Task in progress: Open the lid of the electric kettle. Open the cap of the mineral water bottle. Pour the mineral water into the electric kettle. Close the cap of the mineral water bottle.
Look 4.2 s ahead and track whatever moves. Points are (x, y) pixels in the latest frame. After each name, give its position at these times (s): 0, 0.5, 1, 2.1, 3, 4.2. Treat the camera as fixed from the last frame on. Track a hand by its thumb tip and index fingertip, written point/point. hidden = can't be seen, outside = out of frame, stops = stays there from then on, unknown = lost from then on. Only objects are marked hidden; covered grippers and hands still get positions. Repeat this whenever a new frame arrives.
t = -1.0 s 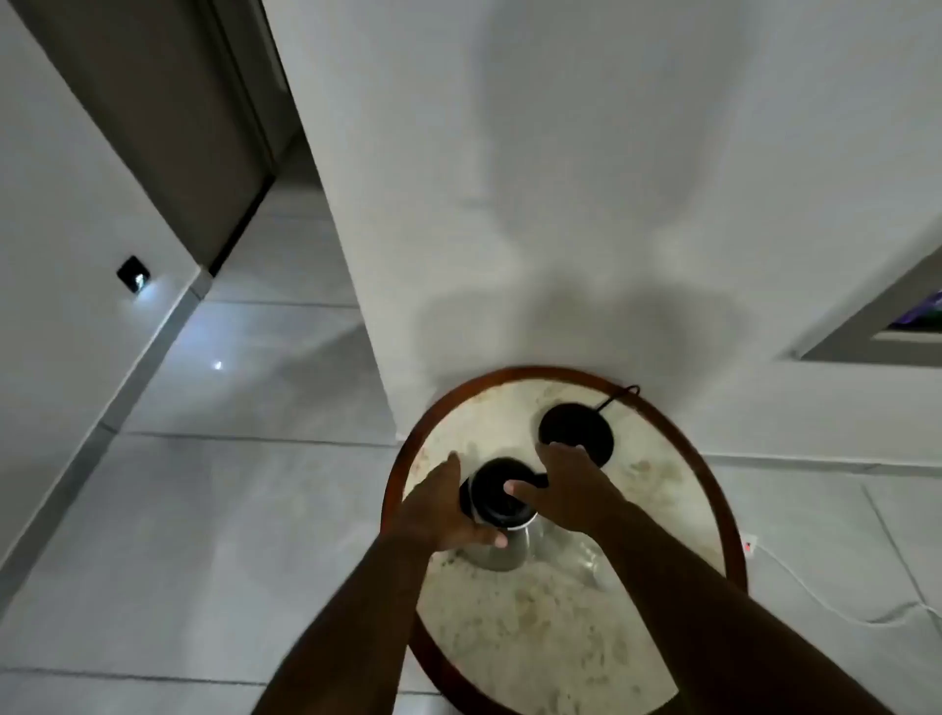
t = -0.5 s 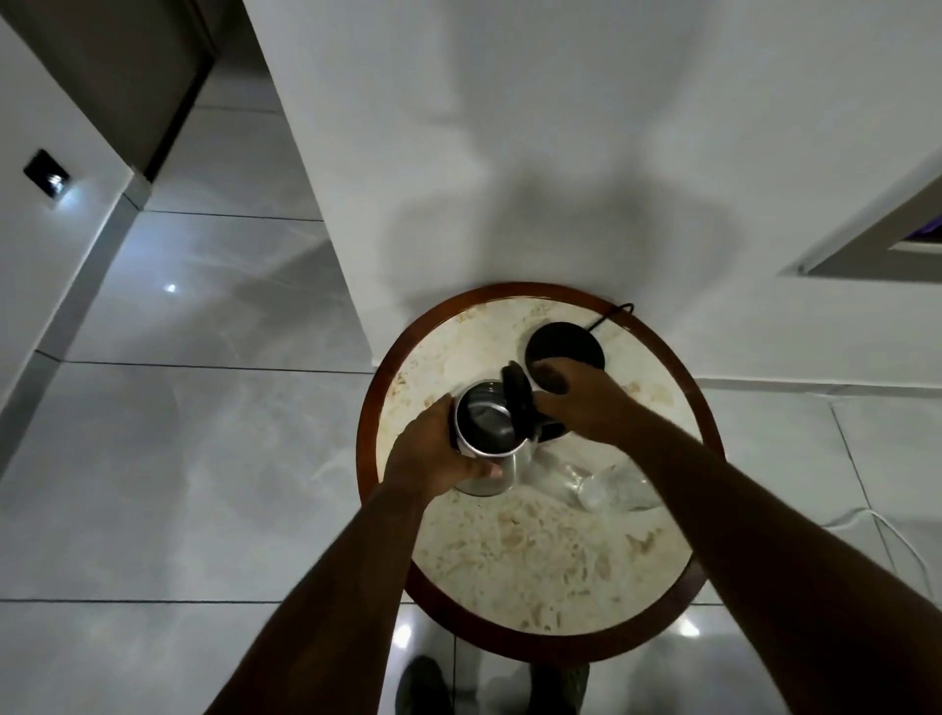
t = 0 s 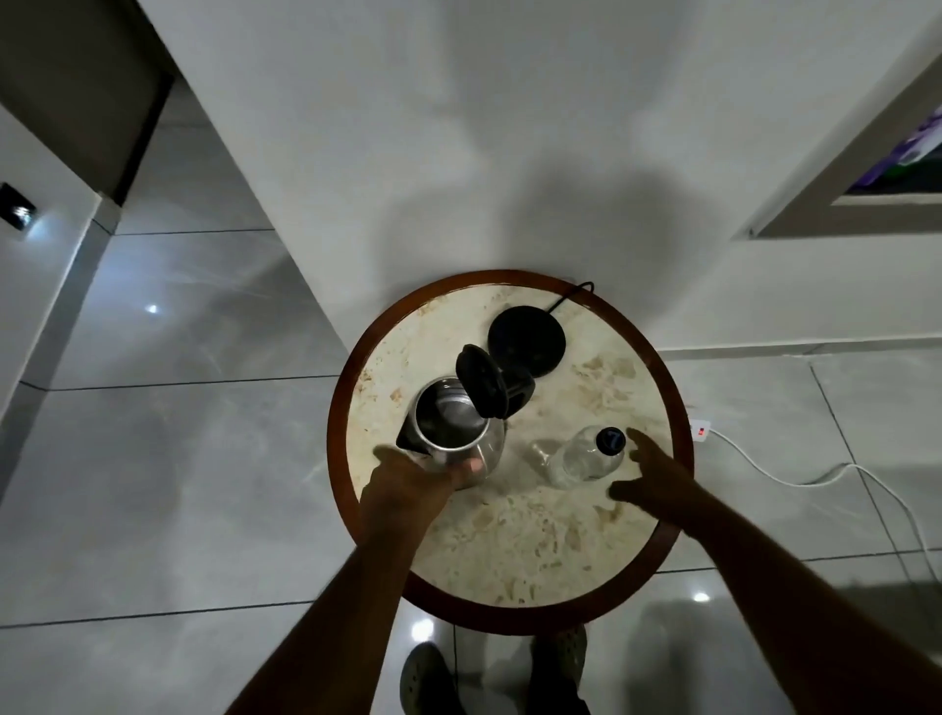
clear plastic water bottle: (584, 457) (621, 475) (607, 466) (524, 538) (519, 488) (591, 485)
dark blue bottle cap: (609, 441) (597, 444) (585, 447) (384, 480) (486, 443) hidden
left hand: (482, 469)/(411, 461) (606, 447)/(626, 430) (613, 444)/(597, 420) (415, 459)/(411, 497) (515, 445)/(496, 433) (592, 481)/(640, 457)
right hand: (606, 500)/(628, 434) (562, 473)/(583, 443) (551, 477)/(575, 447) (461, 474)/(467, 483) (496, 506)/(508, 460) (574, 494)/(596, 463)

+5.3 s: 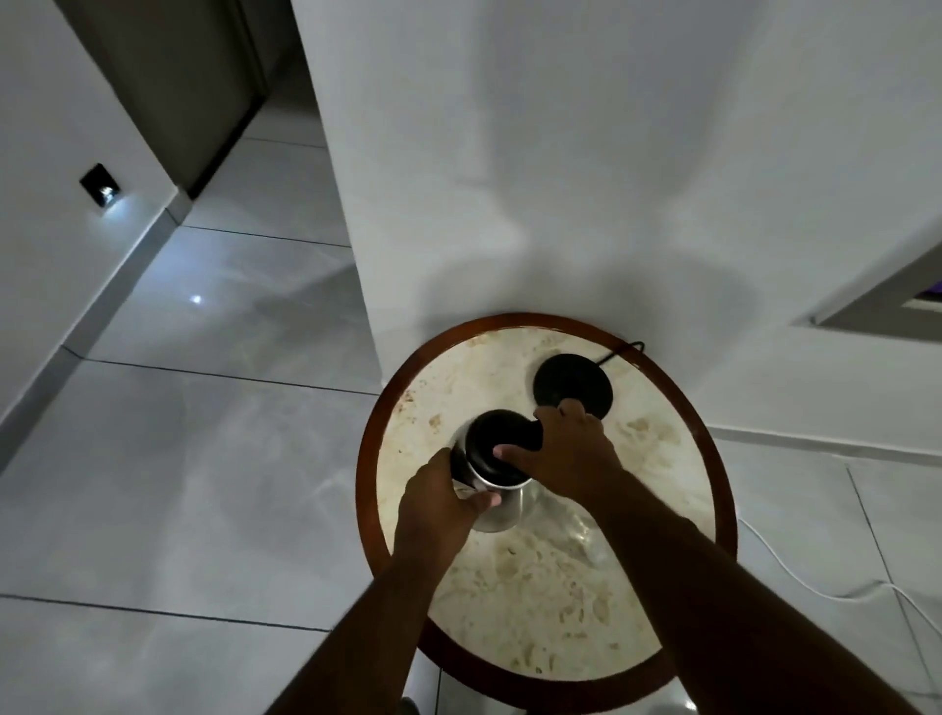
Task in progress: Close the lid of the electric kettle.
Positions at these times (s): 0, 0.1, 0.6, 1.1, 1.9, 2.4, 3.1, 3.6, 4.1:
steel electric kettle with black lid: (497, 469) (497, 468) (513, 464) (606, 373) (598, 365) stops
left hand: (501, 496)/(469, 461) (501, 495)/(469, 459) (525, 485)/(480, 421) (618, 386)/(599, 327) (613, 347)/(582, 304) stops
right hand: (498, 452)/(540, 417) (498, 449)/(536, 417) (558, 437)/(560, 427) (666, 363)/(662, 355) (668, 360)/(686, 319) (653, 345)/(682, 321) (651, 349)/(683, 320) (648, 351)/(682, 323) (646, 351)/(678, 327)

